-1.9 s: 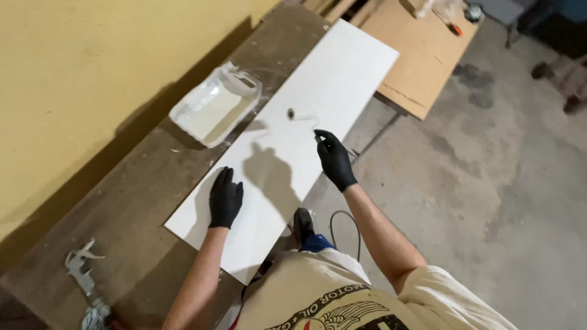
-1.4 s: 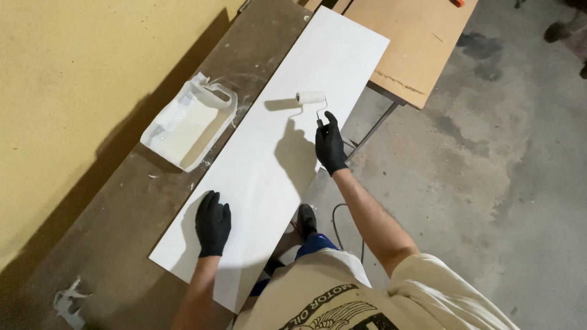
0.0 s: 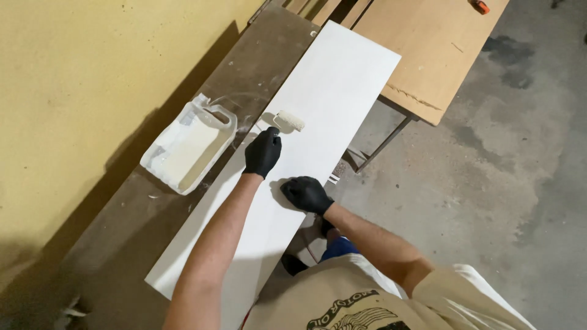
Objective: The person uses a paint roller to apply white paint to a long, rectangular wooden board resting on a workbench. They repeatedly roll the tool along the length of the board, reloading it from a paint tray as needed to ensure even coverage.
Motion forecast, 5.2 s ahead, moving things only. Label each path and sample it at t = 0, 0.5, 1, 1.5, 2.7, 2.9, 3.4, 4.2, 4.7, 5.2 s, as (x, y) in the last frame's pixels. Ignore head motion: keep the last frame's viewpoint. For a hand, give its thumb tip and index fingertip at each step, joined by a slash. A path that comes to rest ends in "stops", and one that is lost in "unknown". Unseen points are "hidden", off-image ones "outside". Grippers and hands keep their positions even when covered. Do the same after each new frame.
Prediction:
small white paint roller: (286, 124) (316, 67) (265, 133) (321, 51) (336, 65) (306, 102) (311, 111) (279, 159) (356, 71) (291, 161)
left hand: (278, 137)/(277, 133) (308, 74)/(308, 75) (257, 146)/(257, 144) (311, 56)/(311, 62) (328, 71)/(328, 76) (298, 111)/(297, 115) (302, 121)/(301, 125) (269, 174)/(269, 172) (351, 79)/(350, 82) (283, 178)/(283, 175)
right hand: (284, 193)/(287, 189) (280, 196)/(285, 198) (284, 189)/(289, 189) (286, 188)/(288, 192) (345, 191)/(345, 189) (353, 197)/(356, 189) (360, 213)/(358, 205) (363, 212)/(361, 203) (378, 215)/(378, 209) (364, 215)/(363, 207)

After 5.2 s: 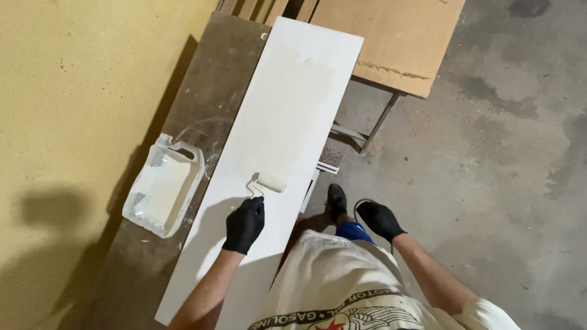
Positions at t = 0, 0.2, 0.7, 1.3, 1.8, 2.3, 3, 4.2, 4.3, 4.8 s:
small white paint roller: (266, 185) (287, 155) (317, 96) (300, 146) (327, 102) (276, 210) (338, 57) (242, 227) (246, 198) (234, 206)
left hand: (260, 204)/(261, 200) (281, 169)/(281, 169) (313, 109)/(314, 111) (296, 161)/(296, 162) (322, 117)/(323, 117) (271, 230)/(273, 225) (333, 71)/(335, 70) (240, 246)/(240, 240) (245, 216)/(245, 212) (228, 223)/(232, 221)
right hand: (361, 213)/(360, 206) (355, 220)/(355, 212) (362, 199)/(362, 192) (357, 198)/(357, 191) (368, 184)/(369, 177) (354, 206)/(354, 198) (378, 197)/(379, 190) (343, 233)/(341, 223) (346, 231)/(343, 221) (351, 235)/(347, 225)

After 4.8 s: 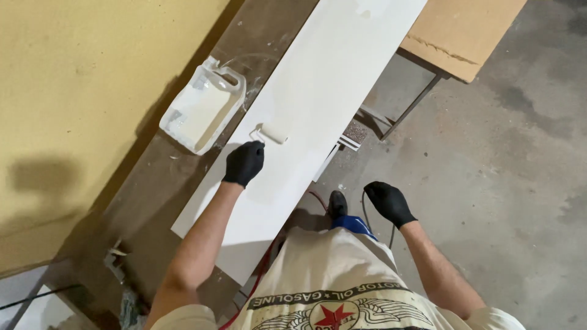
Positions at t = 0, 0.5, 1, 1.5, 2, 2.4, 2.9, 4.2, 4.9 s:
small white paint roller: (268, 136) (214, 223) (292, 134) (210, 248) (307, 138) (242, 230) (293, 164) (329, 140) (254, 243)
left hand: (259, 149)/(262, 151) (202, 240)/(203, 238) (285, 144)/(286, 147) (199, 268)/(202, 265) (301, 149)/(303, 150) (230, 251)/(234, 244) (285, 176)/(286, 177) (325, 156)/(322, 153) (243, 263)/(247, 253)
right hand: (369, 194)/(367, 185) (339, 237)/(336, 228) (352, 244)/(354, 235) (339, 247)/(341, 236) (360, 245)/(363, 237) (350, 243)/(352, 233) (354, 249)/(357, 240) (372, 253)/(377, 244) (354, 255)/(356, 242)

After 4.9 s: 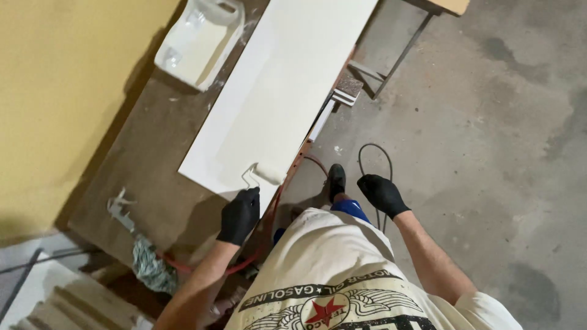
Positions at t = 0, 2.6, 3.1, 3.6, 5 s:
small white paint roller: (264, 176) outside outside outside outside
right hand: (360, 188)/(361, 177) outside outside outside outside

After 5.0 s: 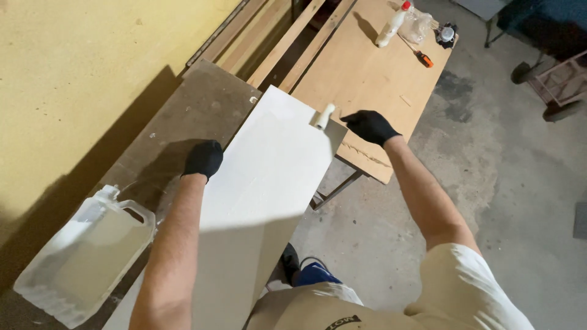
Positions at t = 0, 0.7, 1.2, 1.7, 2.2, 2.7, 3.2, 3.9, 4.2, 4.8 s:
small white paint roller: (327, 116) (306, 104) (287, 93) (277, 88) (345, 124) (338, 124) (287, 89) (291, 114) (293, 149) (277, 159)
left hand: (220, 145)/(217, 151) (223, 145)/(220, 149) (226, 146)/(222, 146) (226, 146)/(223, 152) (218, 146)/(211, 148) (215, 144)/(210, 149) (223, 144)/(216, 147) (219, 158)/(214, 143) (244, 202)/(240, 189) (250, 208)/(251, 202)
right hand: (347, 124)/(344, 118) (323, 110)/(320, 106) (305, 97)/(303, 93) (294, 92)/(293, 90) (365, 131)/(361, 127) (356, 132)/(353, 126) (301, 96)/(300, 93) (292, 135)/(292, 125) (292, 175)/(294, 161) (268, 180)/(274, 176)

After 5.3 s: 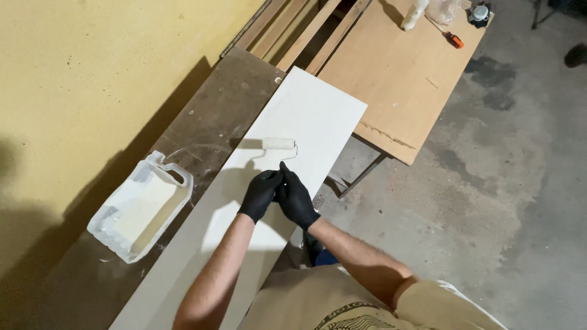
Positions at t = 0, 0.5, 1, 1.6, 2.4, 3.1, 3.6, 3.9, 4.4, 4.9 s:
small white paint roller: (280, 148) (255, 154) (286, 113) (292, 98) (278, 96) (286, 90) (249, 135) (271, 104) (273, 104) (298, 71)
left hand: (286, 171)/(284, 175) (248, 172)/(246, 166) (279, 126)/(280, 128) (282, 110)/(287, 107) (271, 109)/(272, 111) (278, 101)/(279, 104) (240, 150)/(243, 145) (262, 115)/(263, 117) (265, 113)/(265, 117) (290, 76)/(290, 82)
right hand: (278, 183)/(283, 166) (326, 229)/(316, 214) (325, 232)/(319, 220) (326, 245)/(318, 221) (334, 201)/(326, 188) (337, 202)/(327, 191) (337, 211)/(325, 199) (341, 212)/(331, 200) (351, 214)/(340, 203) (351, 219)/(338, 206)

